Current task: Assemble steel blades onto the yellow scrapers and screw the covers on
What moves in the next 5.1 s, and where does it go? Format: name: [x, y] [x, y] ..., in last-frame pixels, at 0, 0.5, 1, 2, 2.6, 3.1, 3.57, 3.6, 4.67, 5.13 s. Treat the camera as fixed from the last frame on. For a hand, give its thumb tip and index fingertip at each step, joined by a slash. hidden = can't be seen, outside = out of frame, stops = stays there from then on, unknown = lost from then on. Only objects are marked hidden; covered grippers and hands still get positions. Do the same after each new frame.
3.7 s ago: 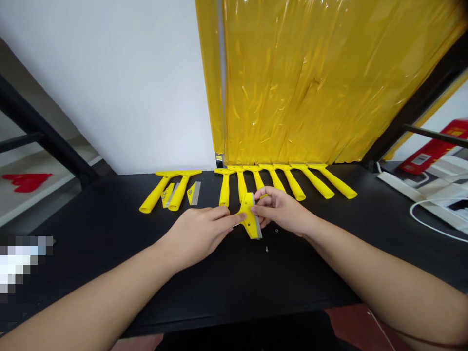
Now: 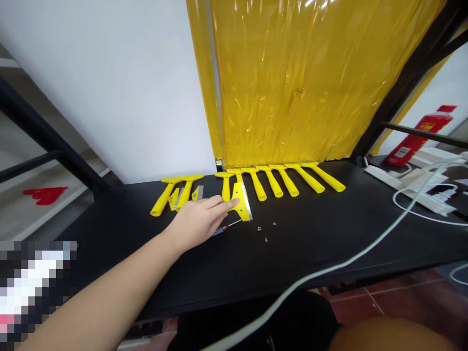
yellow scraper with steel blade: [230, 206] [233, 208] [232, 209] [242, 216] [235, 210] [233, 210] [235, 210] [235, 210] [244, 212] [232, 212]
yellow blade cover plate: [241, 202] [243, 205] [243, 206] [253, 215] [246, 206] [244, 207] [245, 207] [245, 207] [252, 210] [257, 203]
left hand: [226, 213]/[239, 201] [227, 216]/[240, 205] [225, 218]/[241, 206] [236, 224]/[251, 214] [230, 219]/[243, 206] [226, 219]/[241, 205] [229, 219]/[242, 207] [230, 219]/[242, 207] [233, 221]/[245, 211] unknown

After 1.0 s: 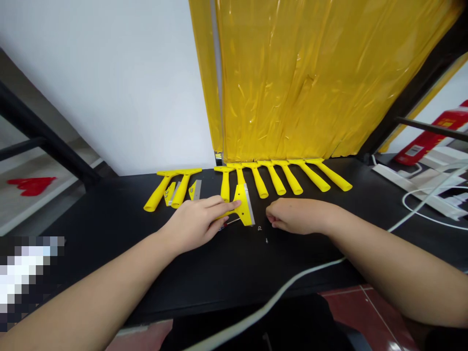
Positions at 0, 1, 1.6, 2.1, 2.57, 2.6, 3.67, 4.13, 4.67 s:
yellow scraper with steel blade: [230, 208] [241, 216] [234, 209] [232, 208] [234, 208] [234, 208] [243, 211] [230, 211] [235, 199]
yellow blade cover plate: [243, 205] [253, 215] [245, 205] [243, 205] [244, 205] [244, 206] [252, 210] [258, 202] [263, 192]
left hand: [223, 217]/[240, 205] [234, 224]/[250, 214] [228, 218]/[242, 205] [224, 218]/[240, 203] [227, 218]/[241, 205] [228, 218]/[241, 206] [231, 221]/[244, 211] unknown
right hand: [276, 223]/[276, 228] [248, 203]/[258, 194] [261, 218]/[264, 218] [265, 227]/[258, 230] [256, 216]/[256, 214] [255, 216]/[255, 214] [248, 223]/[244, 206] [253, 217]/[251, 201] [258, 202]/[259, 190]

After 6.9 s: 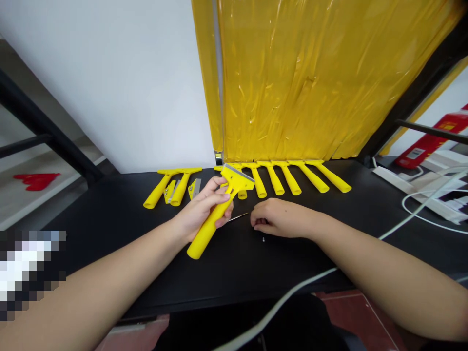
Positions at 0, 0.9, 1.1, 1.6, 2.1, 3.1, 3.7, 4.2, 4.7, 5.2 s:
yellow scraper with steel blade: [219, 211] [222, 222] [221, 220] [214, 207] [213, 206] [213, 207] [213, 207] [211, 206] [214, 208] [215, 211]
yellow blade cover plate: [235, 179] [245, 191] [244, 191] [231, 179] [229, 179] [228, 179] [227, 179] [225, 178] [225, 180] [227, 180]
small screwdriver: [234, 218] [234, 218] [234, 218] [222, 224] [231, 230] [262, 179] [262, 177] [262, 181] [261, 182] [259, 186]
left hand: [232, 197]/[224, 186] [238, 207]/[231, 196] [238, 206]/[230, 197] [226, 192]/[220, 180] [225, 191]/[217, 180] [225, 192]/[216, 181] [223, 191]/[216, 181] [221, 191]/[214, 180] [225, 193]/[216, 183] [229, 195]/[219, 188]
right hand: [258, 228]/[256, 233] [251, 198]/[259, 192] [250, 200]/[262, 192] [243, 234]/[227, 226] [237, 232]/[228, 231] [269, 185]/[270, 179] [271, 183]/[271, 180] [272, 185]/[267, 187] [266, 181]/[267, 188] [262, 184]/[266, 194]

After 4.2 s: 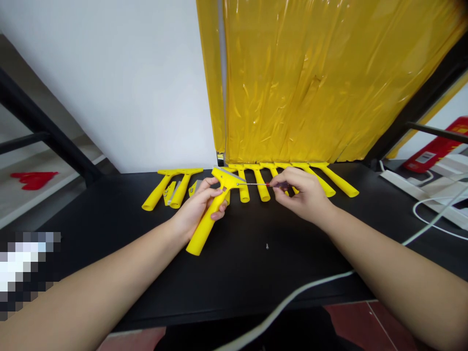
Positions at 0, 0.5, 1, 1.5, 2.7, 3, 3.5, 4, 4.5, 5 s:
yellow scraper with steel blade: [213, 210] [215, 212] [217, 215] [217, 214] [218, 213] [218, 204] [214, 210] [214, 211] [216, 218] [224, 236]
yellow blade cover plate: [227, 179] [228, 182] [230, 183] [229, 182] [229, 179] [230, 179] [228, 178] [230, 182] [239, 192] [256, 219]
small screwdriver: [268, 184] [267, 186] [265, 189] [263, 188] [263, 187] [264, 188] [262, 211] [260, 238] [259, 229] [261, 203]
small silver screw: [267, 246] [267, 246] [267, 246] [267, 246] [267, 246] [267, 246] [267, 246] [262, 233] [257, 221] [252, 208]
left hand: [224, 193]/[216, 181] [228, 196]/[218, 185] [232, 198]/[221, 190] [231, 198]/[220, 190] [229, 195]/[218, 189] [227, 199]/[215, 194] [226, 193]/[216, 186] [227, 194]/[220, 183] [232, 202]/[228, 193] [246, 224]/[245, 213]
right hand: [277, 188]/[272, 190] [271, 184]/[271, 191] [267, 186]/[271, 198] [264, 194]/[267, 188] [265, 190]/[271, 200] [264, 183]/[278, 200] [270, 219]/[268, 226] [269, 244]/[261, 248] [265, 232]/[262, 236] [254, 211]/[254, 211]

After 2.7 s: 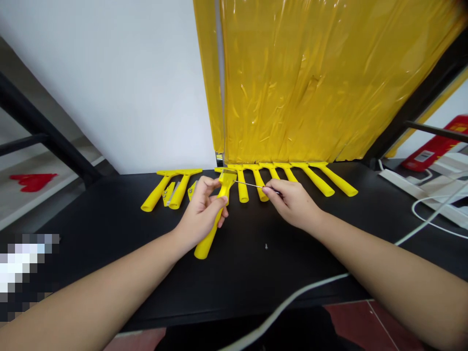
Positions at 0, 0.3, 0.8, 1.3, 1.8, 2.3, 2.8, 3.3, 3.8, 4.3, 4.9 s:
yellow scraper with steel blade: [217, 214] [217, 205] [213, 211] [213, 212] [216, 219] [223, 237] [225, 238] [226, 241] [232, 225] [239, 211] [213, 212]
yellow blade cover plate: [228, 179] [230, 179] [227, 178] [229, 183] [238, 192] [256, 220] [254, 216] [250, 208] [251, 200] [239, 189] [225, 178]
small screwdriver: [263, 187] [263, 188] [261, 212] [259, 239] [258, 229] [260, 204] [255, 209] [256, 206] [260, 194] [262, 212] [252, 196]
small silver screw: [266, 246] [266, 246] [266, 246] [261, 233] [256, 221] [251, 209] [251, 212] [252, 208] hidden hidden hidden
left hand: [229, 196]/[218, 190] [226, 200]/[215, 195] [225, 194]/[215, 187] [226, 195]/[219, 184] [231, 202]/[227, 194] [246, 224]/[244, 213] [249, 223]/[244, 213] [251, 220]/[246, 212] [247, 219]/[250, 207] [239, 219]/[254, 207] [225, 192]/[219, 184]
right hand: [264, 190]/[270, 200] [263, 183]/[277, 201] [270, 219]/[268, 226] [269, 245]/[260, 248] [265, 233]/[262, 237] [254, 212]/[253, 212] [253, 211]/[251, 214] [255, 207]/[257, 210] [248, 204]/[255, 210] [257, 209]/[255, 211] [262, 201]/[249, 199]

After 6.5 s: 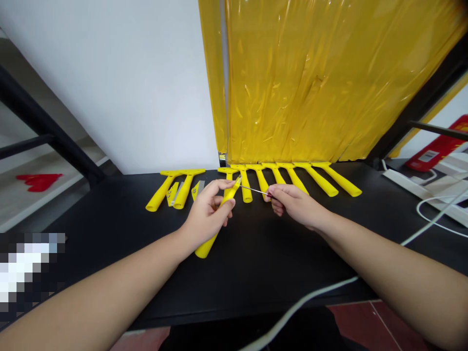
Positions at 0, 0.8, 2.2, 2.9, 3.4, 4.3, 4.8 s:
yellow scraper with steel blade: [221, 213] [221, 211] [224, 207] [225, 207] [227, 206] stops
small screwdriver: [265, 193] [263, 193] [265, 192] [266, 196] [264, 200] stops
right hand: [266, 187]/[267, 201] [264, 193]/[270, 199] [268, 193]/[271, 200] [265, 197]/[271, 208] [267, 197]/[275, 211] [264, 205]/[268, 208] [263, 205]/[275, 210]

